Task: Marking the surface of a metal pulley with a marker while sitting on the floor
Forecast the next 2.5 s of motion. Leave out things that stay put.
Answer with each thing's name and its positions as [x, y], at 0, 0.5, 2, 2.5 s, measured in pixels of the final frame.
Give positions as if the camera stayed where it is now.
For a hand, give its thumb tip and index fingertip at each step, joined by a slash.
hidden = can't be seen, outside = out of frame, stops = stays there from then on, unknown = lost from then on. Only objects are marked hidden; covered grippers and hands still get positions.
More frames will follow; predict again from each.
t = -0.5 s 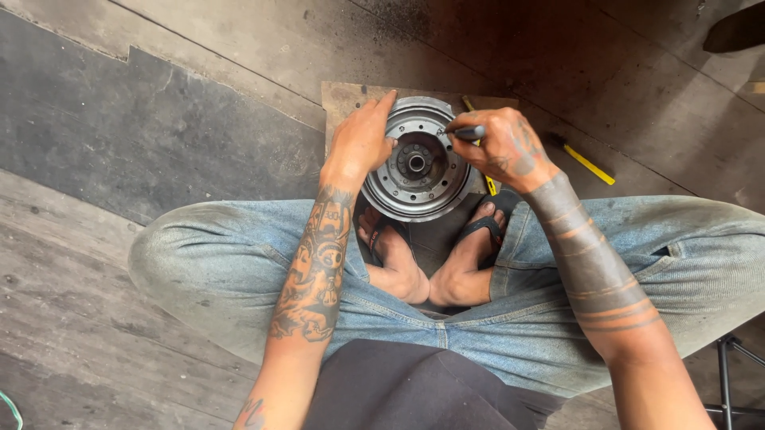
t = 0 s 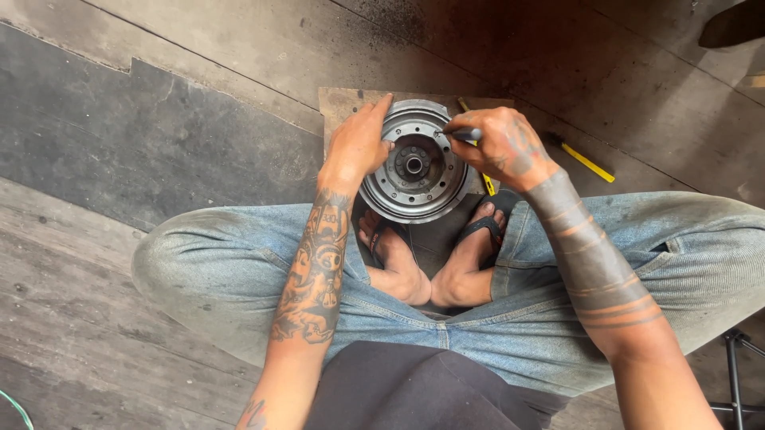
dark-handled marking tool with a thin metal tip: [461, 134] [463, 135] [542, 69] [487, 103]
left hand: [390, 146]/[386, 97] [389, 147]/[386, 98] [368, 61]/[361, 75] [372, 66]/[366, 40]
right hand: [449, 145]/[450, 132] [452, 148]/[452, 138] [526, 77]/[514, 74] [471, 122]/[465, 124]

